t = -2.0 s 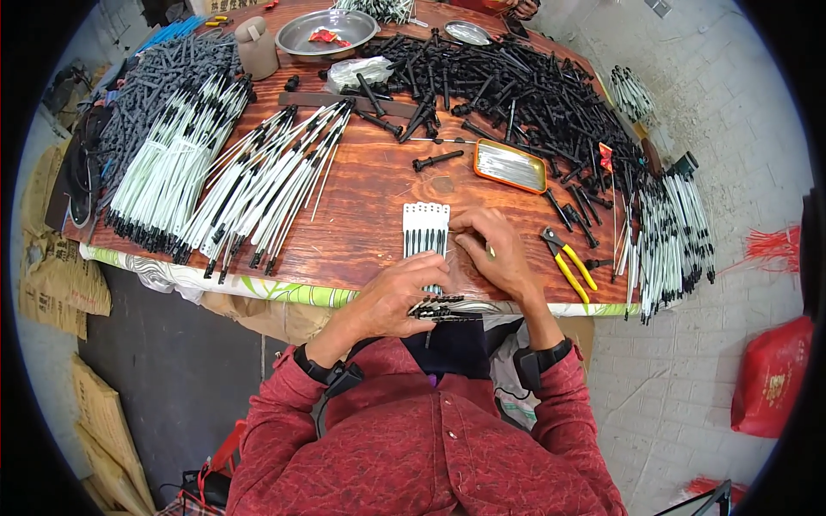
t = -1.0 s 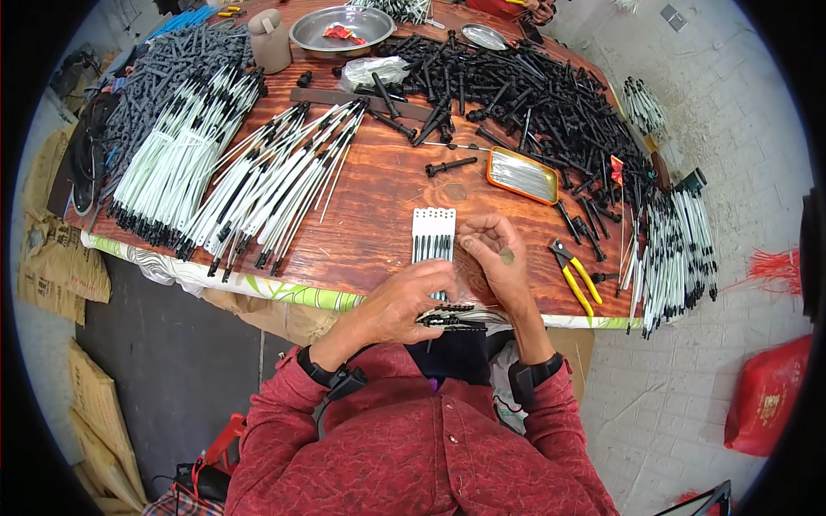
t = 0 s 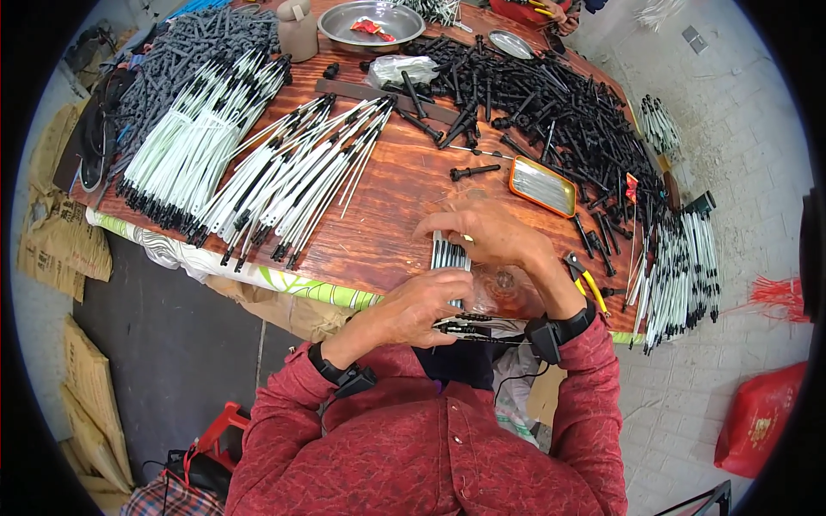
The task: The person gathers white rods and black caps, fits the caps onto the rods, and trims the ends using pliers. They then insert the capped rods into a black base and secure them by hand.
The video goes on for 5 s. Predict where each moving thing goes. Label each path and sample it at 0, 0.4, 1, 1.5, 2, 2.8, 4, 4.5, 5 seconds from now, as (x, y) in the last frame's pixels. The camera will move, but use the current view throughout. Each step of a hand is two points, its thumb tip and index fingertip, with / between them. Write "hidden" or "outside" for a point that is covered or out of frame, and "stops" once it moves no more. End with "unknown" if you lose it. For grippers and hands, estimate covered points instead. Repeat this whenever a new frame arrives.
bundle of white rods with black tips: (449, 262) (450, 260) (450, 257) (453, 258) (451, 260) (484, 414) (473, 359) (469, 361) (464, 365)
left hand: (450, 336)/(466, 316) (450, 337)/(464, 311) (453, 333)/(469, 312) (451, 334)/(463, 319) (448, 330)/(461, 319) (462, 410)/(493, 374) (495, 313)/(497, 290) (486, 319)/(489, 299) (486, 311)/(489, 307)
right hand: (456, 242)/(424, 234) (454, 247)/(455, 238) (471, 229)/(471, 223) (463, 219)/(461, 215) (479, 236)/(476, 223) (475, 477)/(471, 447) (469, 322)/(449, 324) (468, 328)/(446, 329) (457, 329)/(442, 328)

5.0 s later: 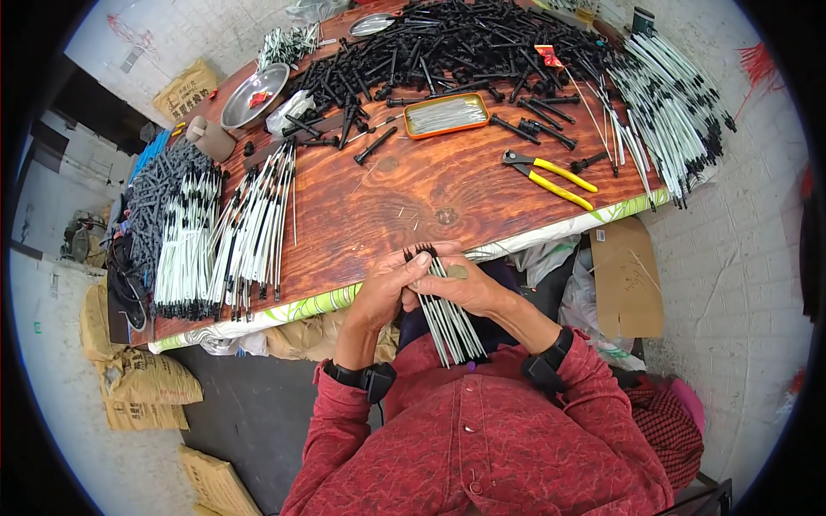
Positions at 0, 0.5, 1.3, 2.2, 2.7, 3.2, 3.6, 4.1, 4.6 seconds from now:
bundle of white rods with black tips: (443, 312) (436, 311) (427, 301) (436, 275) (453, 288) (472, 255) (480, 243) stops
left hand: (426, 252)/(446, 248) (421, 256)/(440, 249) (408, 245)/(413, 227) (401, 198)/(411, 185) (416, 217)/(431, 204) (422, 212)/(437, 194) (370, 166)/(368, 152) (366, 130)/(369, 118) (350, 144)/(349, 129)
right hand: (414, 281)/(406, 287) (428, 269)/(405, 268) (408, 280)/(396, 277) (405, 242)/(403, 255) (425, 254)/(422, 270) (456, 213)/(446, 230) (470, 203)/(453, 220) (475, 204)/(457, 222) (476, 202)/(460, 220)

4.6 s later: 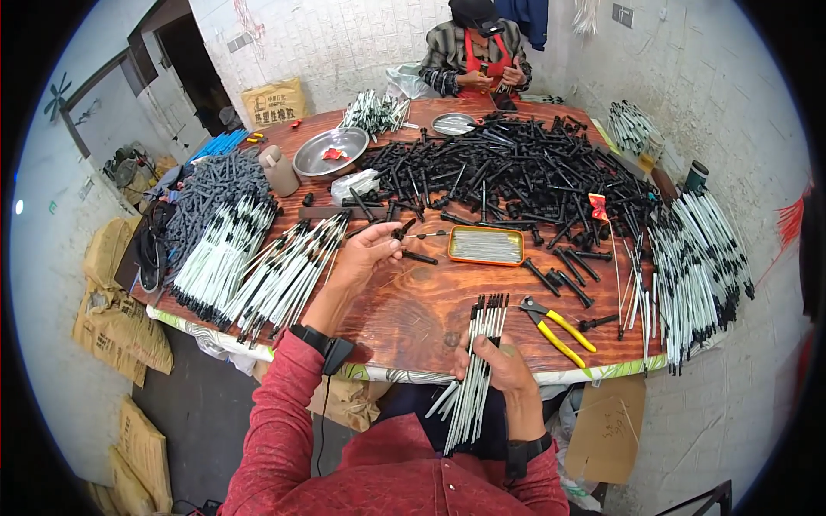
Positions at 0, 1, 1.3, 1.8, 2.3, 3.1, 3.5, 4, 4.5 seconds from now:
bundle of white rods with black tips: (475, 370) (473, 372) (474, 369) (465, 388) (440, 400) (439, 395) (430, 389) (428, 386) (426, 384)
left hand: (395, 243)/(399, 228) (440, 206)/(443, 195) (430, 201)/(433, 188) (413, 331)/(420, 309) (402, 335)/(420, 312) (408, 339)/(427, 319) (396, 329)/(409, 305) (396, 337)/(403, 300) (403, 340)/(403, 299)
right hand: (481, 338)/(463, 347) (476, 345)/(456, 352) (478, 338)/(457, 345) (466, 354)/(448, 361) (438, 376)/(422, 380) (434, 373)/(419, 379) (421, 368)/(408, 373) (416, 362)/(405, 367) (412, 362)/(402, 364)

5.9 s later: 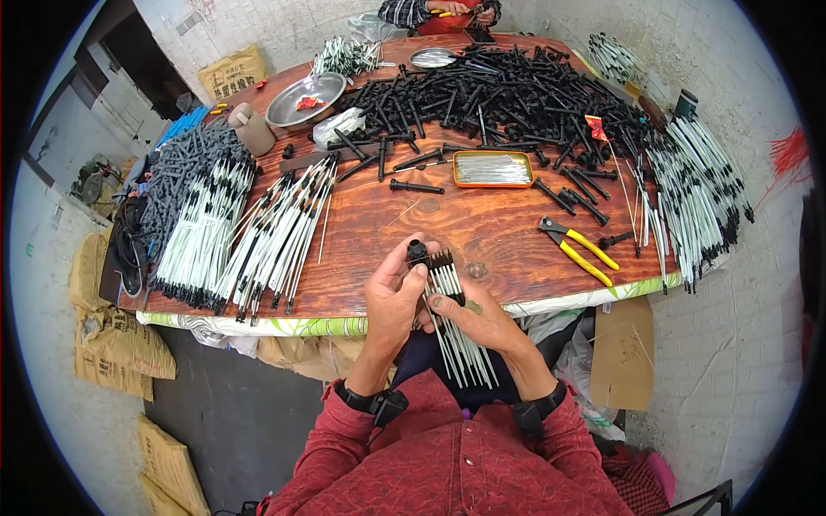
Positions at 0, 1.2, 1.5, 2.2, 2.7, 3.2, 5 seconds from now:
bundle of white rods with black tips: (454, 320) (427, 330) (423, 332) (418, 342) (416, 342) (417, 336) (407, 339)
short black plastic base: (417, 254) (396, 273) (391, 280) (385, 284) (385, 290) (386, 287) (383, 299)
left hand: (422, 265)/(416, 236) (399, 288)/(402, 253) (396, 301)/(395, 264) (387, 299)/(389, 265) (384, 302)/(390, 272) (387, 305)/(392, 270) (373, 315)/(387, 287)
right hand: (432, 297)/(429, 300) (411, 314)/(400, 319) (405, 318)/(397, 325) (400, 321)/(389, 332) (404, 319)/(397, 321) (402, 316)/(400, 316) (404, 328)/(402, 322)

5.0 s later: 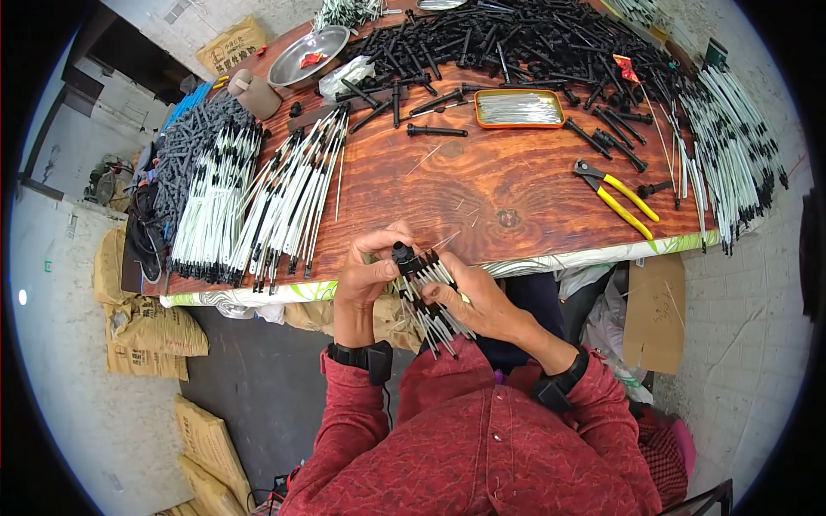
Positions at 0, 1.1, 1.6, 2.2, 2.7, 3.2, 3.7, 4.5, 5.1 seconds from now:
bundle of white rods with black tips: (434, 299) (434, 297) (433, 300) (428, 310) (432, 302) (443, 307) (449, 311) (450, 296) (451, 292)
short black plastic base: (405, 257) (406, 256) (403, 257) (396, 267) (405, 252) (418, 261) (424, 264) (432, 242) (426, 233)
left hand: (395, 275)/(410, 242) (401, 277)/(407, 240) (401, 277)/(408, 237) (386, 285)/(402, 251) (393, 268)/(404, 237) (405, 274)/(416, 245) (416, 276)/(420, 216) (434, 260)/(431, 223) (427, 249)/(424, 219)
right hand: (430, 288)/(428, 280) (424, 281)/(428, 265) (425, 285)/(425, 276) (420, 291)/(432, 291) (423, 283)/(431, 276) (434, 288)/(440, 279) (438, 293)/(446, 284) (440, 276)/(461, 273) (436, 276)/(450, 263)

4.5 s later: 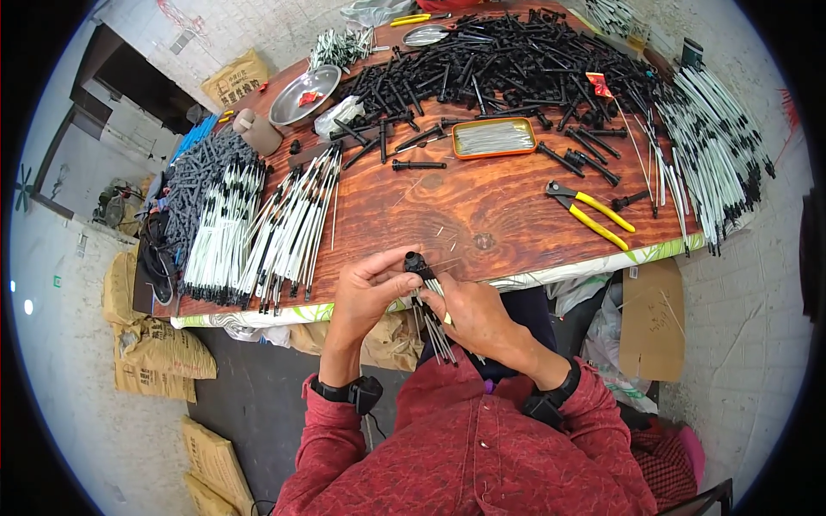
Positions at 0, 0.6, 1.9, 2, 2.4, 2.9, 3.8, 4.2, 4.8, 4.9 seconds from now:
bundle of white rods with black tips: (434, 312) (434, 309) (417, 319) (417, 316) (417, 319) (419, 320) (414, 316) (413, 329) (400, 325) (400, 326)
short black plastic base: (416, 264) (410, 257) (398, 261) (398, 257) (393, 267) (389, 269) (392, 268) (382, 275) (374, 284) (373, 285)
left hand: (416, 280)/(414, 247) (410, 270)/(408, 244) (392, 271)/(400, 247) (396, 271)/(404, 247) (402, 280)/(398, 251) (399, 284)/(398, 253) (405, 282)/(403, 248) (396, 285)/(394, 260) (389, 299)/(390, 270) (390, 298)/(389, 271)
right hand: (424, 294)/(444, 291) (419, 294)/(434, 283) (413, 291)/(429, 295) (414, 291)/(431, 294) (413, 296)/(432, 296) (413, 297)/(425, 294) (413, 305)/(425, 296) (407, 311)/(418, 306) (403, 307)/(418, 314) (404, 308)/(419, 314)

